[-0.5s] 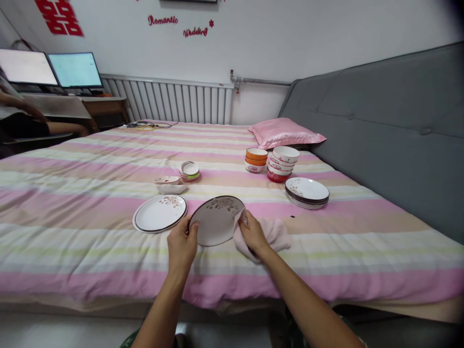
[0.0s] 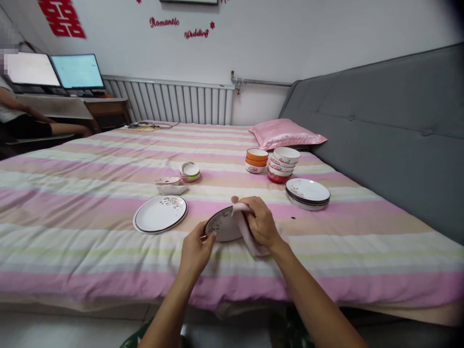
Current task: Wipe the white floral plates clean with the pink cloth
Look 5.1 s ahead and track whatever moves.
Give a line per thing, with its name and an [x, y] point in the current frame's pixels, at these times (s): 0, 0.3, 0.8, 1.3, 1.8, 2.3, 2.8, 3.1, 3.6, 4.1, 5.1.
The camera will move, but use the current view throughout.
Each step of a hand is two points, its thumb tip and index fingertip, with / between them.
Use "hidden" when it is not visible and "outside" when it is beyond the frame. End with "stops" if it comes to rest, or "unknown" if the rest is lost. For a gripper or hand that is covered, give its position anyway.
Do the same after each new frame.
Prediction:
white floral plate with dark rim: [226, 224] [227, 231] [222, 228] [221, 223] [219, 222] [222, 231] [222, 228] [222, 225] [215, 222] [214, 229] [222, 235]
pink cloth: [249, 233] [242, 235] [248, 237] [254, 239] [256, 238] [244, 235] [246, 236] [250, 238] [250, 236] [273, 223] [309, 226]
left hand: [215, 232]/[215, 223] [216, 229]/[220, 219] [212, 224]/[217, 218] [209, 222]/[211, 216] [207, 222]/[208, 217] [216, 227]/[217, 218] [215, 224]/[219, 218] [212, 222]/[216, 216] [202, 221]/[202, 215] [200, 225]/[200, 223] [207, 229]/[209, 232]
right hand: [248, 209]/[239, 205] [234, 219]/[228, 216] [244, 214]/[236, 211] [243, 214]/[240, 214] [246, 214]/[242, 215] [245, 217]/[234, 214] [249, 218]/[238, 211] [249, 218]/[243, 215] [254, 217]/[250, 219] [286, 206]/[284, 205] [286, 203]/[280, 205]

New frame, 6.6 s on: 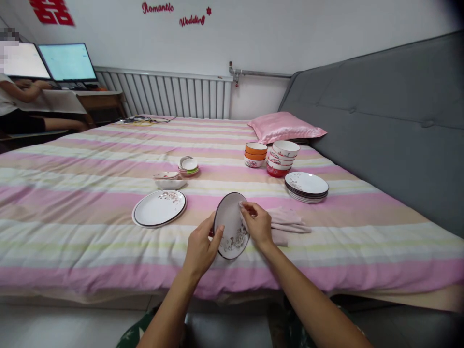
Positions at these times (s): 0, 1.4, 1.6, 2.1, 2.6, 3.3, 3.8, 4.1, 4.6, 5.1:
pink cloth: [281, 224] [267, 226] [269, 226] [268, 231] [270, 227] [271, 228] [270, 228] [266, 226] [268, 226] [264, 233]
left hand: [222, 226]/[223, 211] [223, 225]/[222, 218] [224, 225]/[222, 218] [226, 230]/[227, 220] [225, 227]/[225, 225] [226, 228]/[227, 219] [226, 229]/[228, 222] [224, 226]/[224, 221] [223, 224]/[222, 215] [228, 230]/[227, 221]
right hand: [243, 208]/[242, 205] [236, 245]/[233, 244] [241, 237]/[237, 236] [249, 219]/[246, 219] [240, 223]/[238, 221] [240, 216]/[239, 215] [235, 212]/[233, 211] [225, 239]/[222, 240] [241, 240]/[237, 240] [249, 216]/[248, 215]

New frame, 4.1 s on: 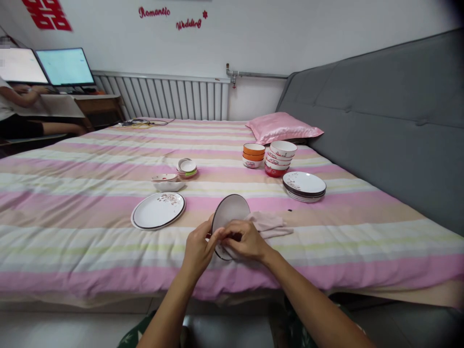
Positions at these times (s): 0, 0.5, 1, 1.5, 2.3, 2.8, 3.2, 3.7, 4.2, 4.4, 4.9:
white floral plate with dark rim: [231, 222] [231, 226] [233, 227] [232, 229] [231, 226] [231, 227] [231, 226] [231, 226] [234, 223] [237, 225] [236, 230]
pink cloth: [264, 226] [266, 226] [263, 233] [262, 229] [269, 224] [270, 224] [270, 224] [268, 226] [263, 227] [267, 229] [251, 231]
left hand: [222, 227]/[222, 223] [221, 226]/[221, 217] [226, 231]/[225, 222] [228, 232]/[229, 222] [223, 227]/[223, 225] [222, 226]/[221, 226] [222, 226]/[221, 226] [223, 224]/[222, 222] [231, 233]/[227, 221] [237, 239]/[230, 220] [240, 242]/[232, 218]
right hand: [223, 240]/[220, 241] [239, 240]/[236, 241] [247, 216]/[246, 216] [238, 208]/[237, 206] [244, 224]/[231, 206] [249, 226]/[238, 212] [249, 234]/[241, 233] [246, 253]/[230, 252] [230, 242]/[225, 242] [232, 229]/[231, 229] [248, 200]/[249, 198]

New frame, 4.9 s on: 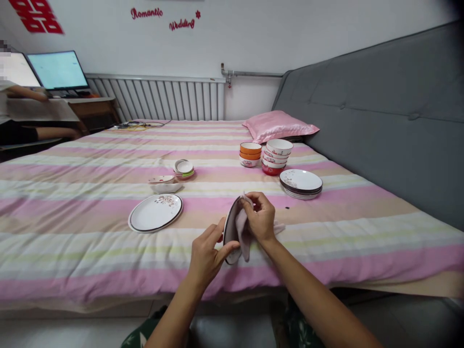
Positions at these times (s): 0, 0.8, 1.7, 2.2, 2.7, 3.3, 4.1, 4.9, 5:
pink cloth: [247, 230] [250, 236] [261, 227] [267, 210] [277, 198] [256, 198] [251, 204] [254, 211] [255, 211]
left hand: [236, 241]/[228, 218] [230, 235]/[226, 216] [213, 223]/[214, 229] [213, 223]/[213, 232] [215, 224]/[215, 229] [226, 236]/[224, 219] [229, 238]/[229, 221] [224, 234]/[228, 226] [224, 235]/[230, 226]
right hand: [244, 200]/[245, 198] [252, 215]/[247, 216] [270, 199]/[270, 201] [282, 187]/[279, 188] [265, 196]/[263, 193] [245, 201]/[240, 191] [245, 199]/[238, 195] [250, 207]/[245, 204] [252, 204]/[246, 201]

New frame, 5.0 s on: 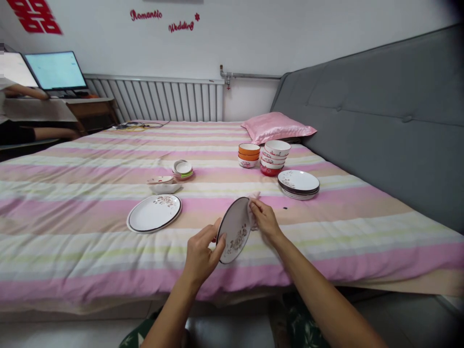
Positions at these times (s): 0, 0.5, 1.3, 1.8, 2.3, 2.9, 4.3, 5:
white floral plate with dark rim: [234, 230] [235, 235] [234, 235] [243, 226] [237, 223] [234, 234] [225, 234] [229, 227]
pink cloth: [253, 211] [245, 209] [236, 211] [246, 204] [257, 203] [239, 217] [252, 208] [253, 206]
left hand: [223, 234]/[228, 226] [224, 237]/[229, 220] [230, 241]/[228, 223] [233, 238]/[233, 242] [219, 225]/[217, 219] [225, 230]/[227, 223] [204, 234]/[198, 222] [231, 253]/[223, 224]
right hand: [250, 204]/[244, 201] [243, 207]/[232, 203] [236, 213]/[227, 211] [254, 200]/[245, 198] [258, 202]/[251, 198] [240, 218]/[234, 215] [243, 217]/[241, 213] [247, 211]/[245, 206]

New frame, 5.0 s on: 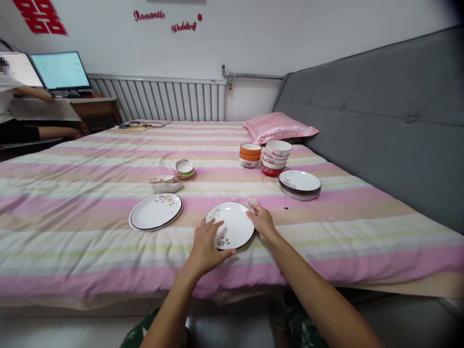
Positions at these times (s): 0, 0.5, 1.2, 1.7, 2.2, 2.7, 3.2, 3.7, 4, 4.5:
white floral plate with dark rim: [230, 226] [229, 226] [221, 214] [225, 223] [225, 223] [228, 226] [231, 226] [234, 224] [233, 225] [226, 231]
pink cloth: [254, 206] [253, 208] [251, 212] [257, 206] [250, 217] [255, 219] [258, 217] [260, 217] [258, 216] [249, 216]
left hand: [232, 251]/[224, 224] [232, 250]/[232, 226] [222, 226]/[223, 222] [220, 219]/[223, 220] [229, 226]/[230, 235] [234, 233]/[234, 240] [236, 233]/[234, 242] [240, 235]/[235, 245] [243, 237]/[236, 246] [236, 234]/[229, 245]

